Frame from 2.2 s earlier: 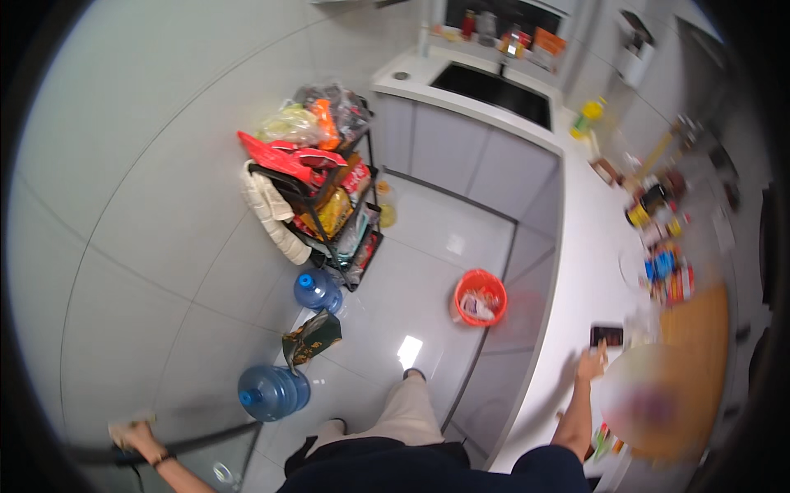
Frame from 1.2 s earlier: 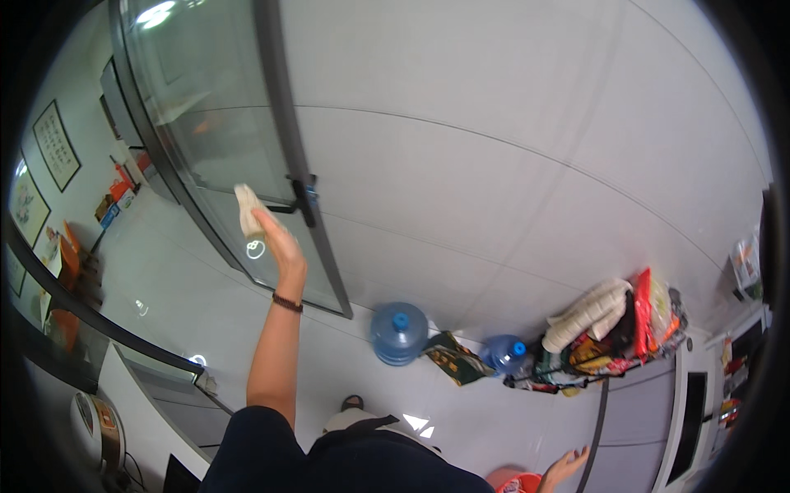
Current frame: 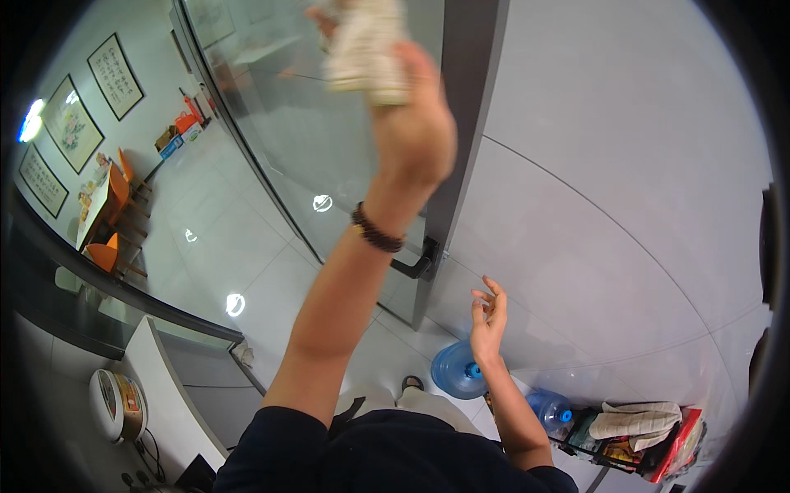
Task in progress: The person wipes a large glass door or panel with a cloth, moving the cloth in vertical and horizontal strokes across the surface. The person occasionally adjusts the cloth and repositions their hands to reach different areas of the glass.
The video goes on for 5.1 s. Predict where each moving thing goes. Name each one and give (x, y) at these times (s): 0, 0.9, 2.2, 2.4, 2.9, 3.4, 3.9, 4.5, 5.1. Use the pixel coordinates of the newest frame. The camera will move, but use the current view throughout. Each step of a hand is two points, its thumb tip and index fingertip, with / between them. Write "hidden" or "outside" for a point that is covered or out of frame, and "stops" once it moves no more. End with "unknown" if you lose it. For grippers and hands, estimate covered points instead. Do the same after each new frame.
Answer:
beige cleaning cloth: (367, 47) (394, 239) (433, 184) (401, 239) (357, 50) (397, 213) (270, 129) (270, 115) (340, 172)
left hand: (411, 58)/(376, 23) (379, 226)/(404, 234) (416, 191)/(451, 202) (382, 234)/(409, 245) (371, 87)/(381, 59) (378, 210)/(406, 217) (283, 142)/(282, 124) (284, 114)/(280, 110) (302, 158)/(352, 163)
right hand: (477, 304)/(487, 280) (435, 305)/(449, 290) (464, 333)/(479, 325) (464, 341)/(478, 334) (461, 327)/(476, 319) (448, 328)/(460, 319) (420, 330)/(434, 325) (330, 252)/(334, 247) (343, 206)/(351, 184)

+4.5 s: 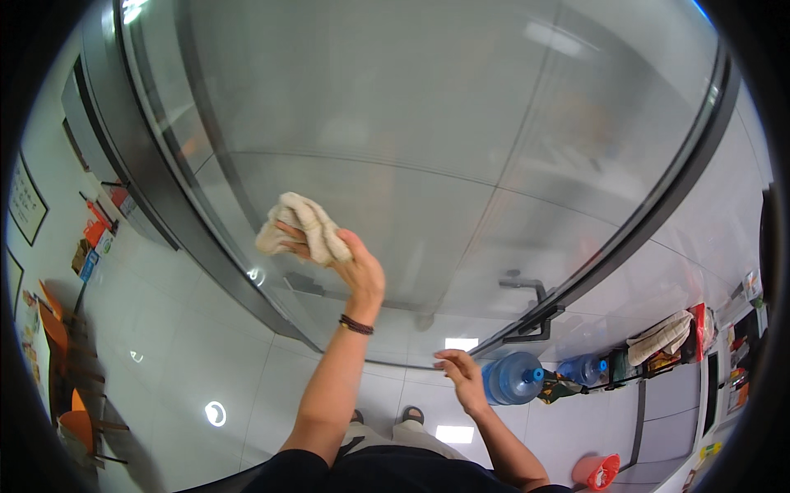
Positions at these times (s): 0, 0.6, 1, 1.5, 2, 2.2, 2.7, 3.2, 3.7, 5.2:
beige cleaning cloth: (304, 229) (501, 292) (589, 319) (480, 319) (596, 298) (558, 250) (223, 181) (649, 199) (206, 55) outside
left hand: (342, 226)/(308, 216) (480, 299)/(504, 277) (450, 338)/(462, 329) (335, 327)/(347, 322) (210, 253)/(191, 249) (211, 233)/(197, 226) (227, 220)/(217, 213) (217, 220)/(211, 215) (227, 221)/(220, 212) (239, 219)/(228, 209)
right hand: (444, 363)/(439, 355) (523, 325)/(489, 295) (583, 321)/(586, 306) (465, 318)/(488, 307) (572, 285)/(587, 283) (529, 235)/(568, 239) (233, 201)/(203, 179) (615, 183)/(655, 174) (205, 94)/(176, 58) (205, 29)/(182, 17)

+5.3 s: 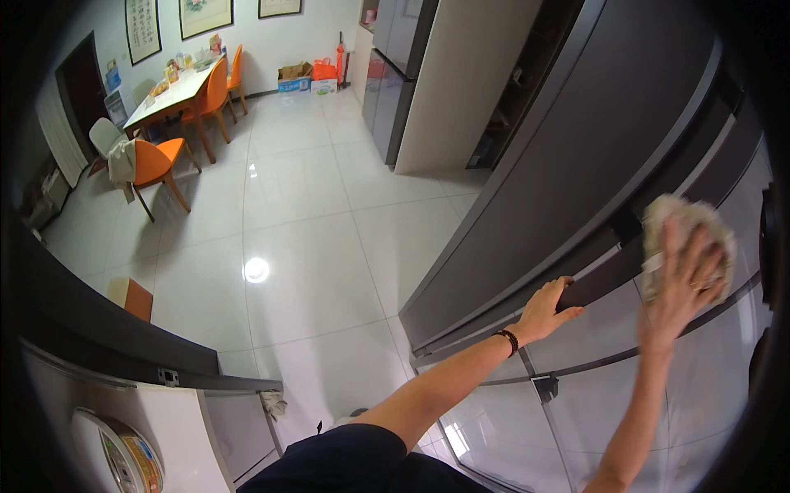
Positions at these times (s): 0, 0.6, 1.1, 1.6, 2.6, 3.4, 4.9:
beige cleaning cloth: (686, 249) (713, 235) (732, 222) (665, 314) (692, 309) (550, 482) outside
left hand: (579, 309)/(569, 279) (574, 323)/(573, 289) (475, 294)/(487, 279) (449, 306)/(461, 298) (444, 356)/(454, 351) (594, 289)/(590, 250) (610, 290)/(600, 260)

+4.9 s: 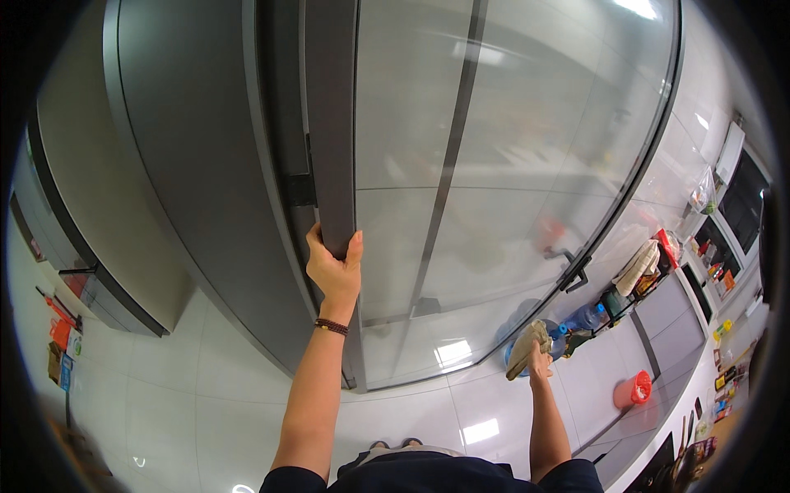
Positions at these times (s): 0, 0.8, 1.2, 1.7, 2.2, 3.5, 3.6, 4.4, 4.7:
beige cleaning cloth: (528, 348) (561, 278) (592, 211) (453, 31) (520, 50) (684, 77) (681, 79) outside (681, 51)
left hand: (362, 230)/(328, 221) (366, 231)/(333, 223) (366, 229)/(332, 221) (365, 231)/(330, 223) (341, 236)/(306, 228) (315, 241)/(290, 237) (315, 241)/(292, 237) (320, 240)/(291, 236) (304, 244)/(276, 243)
right hand: (533, 340)/(539, 342) (580, 279)/(571, 263) (598, 215)/(592, 193) (413, 76)/(410, 25) (503, 81)/(496, 46) (662, 60)/(669, 47) (671, 68)/(676, 56) outside (664, 35)/(669, 23)

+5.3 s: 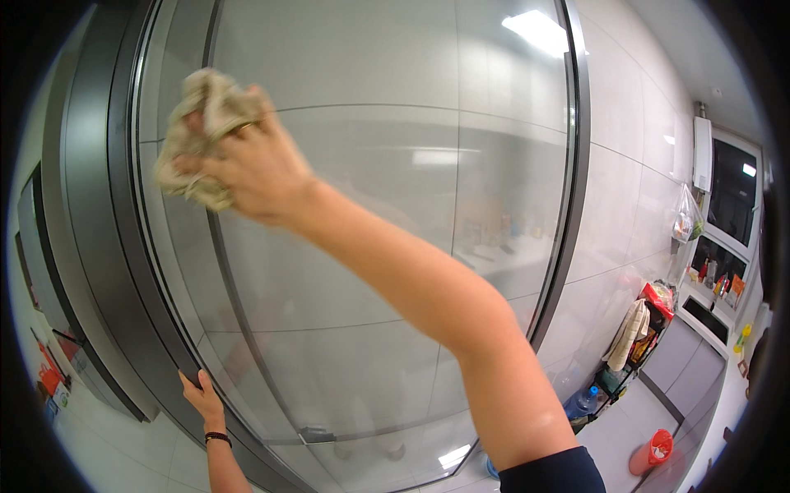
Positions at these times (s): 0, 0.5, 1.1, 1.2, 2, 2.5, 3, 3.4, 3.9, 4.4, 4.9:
beige cleaning cloth: (207, 138) (562, 122) (174, 90) (253, 26) (192, 5) outside outside outside outside (534, 36) (550, 122)
left hand: (197, 369)/(183, 360) (194, 373)/(179, 368) (196, 374)/(184, 367) (190, 376)/(177, 370) (199, 379)/(184, 375) (184, 392)/(168, 392) (200, 395)/(184, 392) (200, 396)/(187, 392) (186, 396)/(173, 398) (186, 395)/(173, 394) (178, 389)/(164, 389)
right hand: (220, 180)/(197, 163) (532, 119)/(548, 96) (180, 127)/(153, 112) (248, 56)/(232, 34) (193, 8)/outside outside outside outside outside (523, 50)/(515, 25) (536, 141)/(537, 112)

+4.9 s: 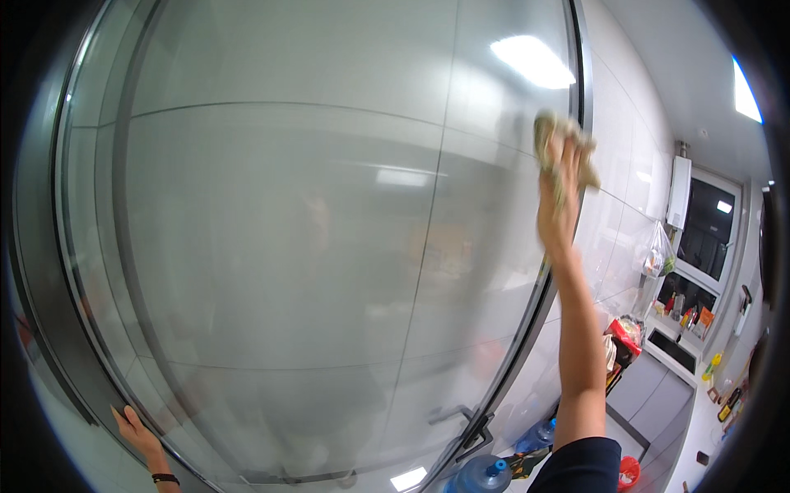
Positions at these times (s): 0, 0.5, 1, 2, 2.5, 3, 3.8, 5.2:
beige cleaning cloth: (564, 152) outside (470, 244) (370, 278) outside (209, 284) hidden (493, 202)
left hand: (124, 405)/(111, 401) (136, 416)/(123, 412) (129, 403)/(114, 396) (135, 404)/(123, 388) (157, 415)/(145, 403) (147, 411)/(135, 396) (163, 407)/(152, 397) (134, 396)/(118, 392)
right hand: (545, 171)/(551, 139) outside (430, 275)/(425, 241) (346, 312)/(316, 284) outside (233, 342)/(176, 320) unknown

